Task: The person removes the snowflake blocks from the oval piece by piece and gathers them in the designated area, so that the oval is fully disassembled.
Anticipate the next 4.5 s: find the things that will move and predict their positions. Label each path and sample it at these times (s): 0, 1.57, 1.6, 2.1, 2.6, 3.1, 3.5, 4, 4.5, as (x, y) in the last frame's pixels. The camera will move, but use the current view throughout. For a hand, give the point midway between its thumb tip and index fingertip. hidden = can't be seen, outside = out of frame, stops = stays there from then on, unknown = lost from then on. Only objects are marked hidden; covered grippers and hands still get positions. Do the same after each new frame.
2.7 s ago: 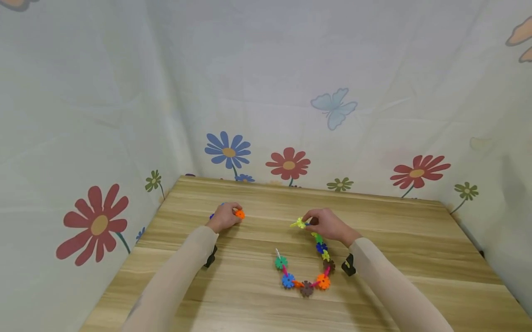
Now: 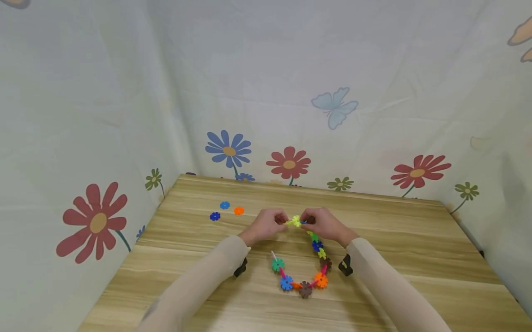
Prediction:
yellow snowflake block: (288, 222) (286, 221) (286, 221) (281, 219) (268, 217) (258, 215) (252, 216) (243, 221) (236, 222)
left hand: (282, 224) (283, 222) (283, 222) (278, 221) (266, 218) (257, 215) (250, 215) (241, 219) (234, 221)

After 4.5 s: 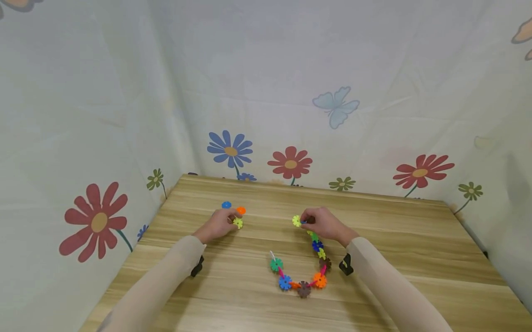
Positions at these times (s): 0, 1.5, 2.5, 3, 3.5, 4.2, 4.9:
multicolored snowflake block chain: (320, 276) (319, 276) (319, 276) (319, 276) (320, 275) (323, 271) (328, 267)
yellow snowflake block: (297, 220) (295, 220) (293, 221) (291, 222) (290, 223) stops
light blue snowflake block: hidden (303, 221) (301, 222) (298, 222) (296, 224) stops
yellow snowflake block: (311, 233) (310, 233) (308, 233) (307, 234) (305, 234) (302, 226) (300, 227)
left hand: (236, 221) (231, 219) (260, 214) (278, 216) (282, 220) (279, 221) (283, 223)

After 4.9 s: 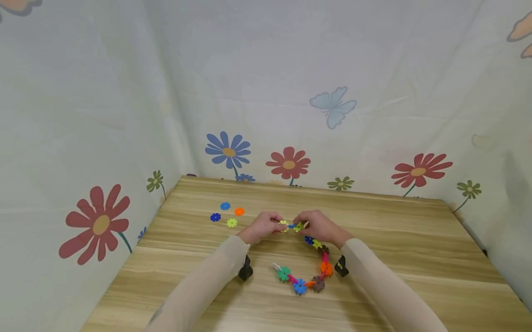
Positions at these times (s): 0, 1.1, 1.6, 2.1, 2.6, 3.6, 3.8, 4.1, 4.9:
yellow snowflake block: (284, 225) (277, 221) (261, 218) (250, 218) stops
left hand: (281, 223) (274, 220) (259, 215) (248, 217) (245, 218) (245, 213) (248, 213) (257, 216) (278, 225)

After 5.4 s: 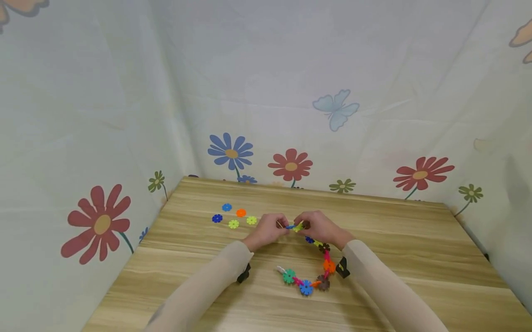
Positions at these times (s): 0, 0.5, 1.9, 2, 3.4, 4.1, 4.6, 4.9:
light blue snowflake block: (289, 226) (287, 225) (286, 224) (287, 224) (261, 220) (245, 221) (233, 224) (225, 227)
left hand: (284, 228) (281, 225) (282, 225) (282, 225) (261, 219) (244, 220) (232, 222) (224, 224)

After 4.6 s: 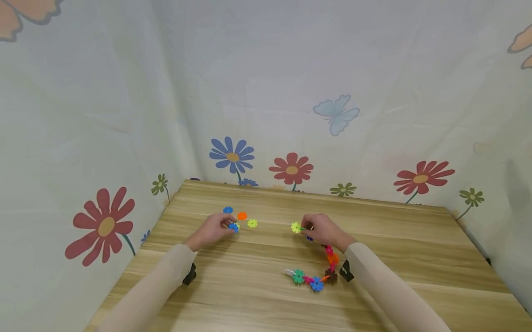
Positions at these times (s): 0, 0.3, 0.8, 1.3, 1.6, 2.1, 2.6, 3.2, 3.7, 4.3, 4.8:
light blue snowflake block: (234, 227) (226, 230) (222, 235) stops
yellow snowflake block: (296, 228) (295, 228) (295, 228) (294, 229) (293, 229) (291, 229) (289, 230) (288, 231) (287, 233) (284, 232) (283, 234)
left hand: (232, 225) (225, 227) (221, 231) (223, 227) (234, 223) (253, 224) (273, 227) (280, 224) (282, 226) (279, 226) (281, 230)

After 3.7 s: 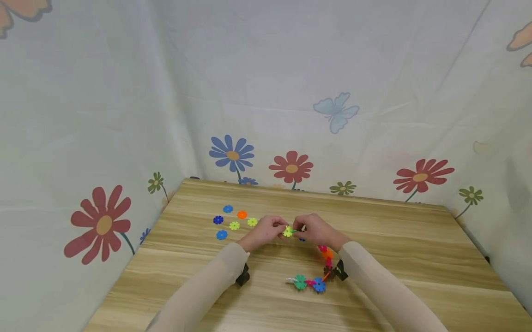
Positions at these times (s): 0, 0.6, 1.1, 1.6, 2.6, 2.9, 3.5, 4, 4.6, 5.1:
yellow snowflake block: (288, 231) (284, 231) (283, 233) (281, 231) (265, 224) (259, 225) (249, 233) stops
left hand: (282, 225) (279, 224) (281, 229) (278, 228) (264, 223) (256, 225) (247, 234) (245, 234) (246, 230) (263, 228)

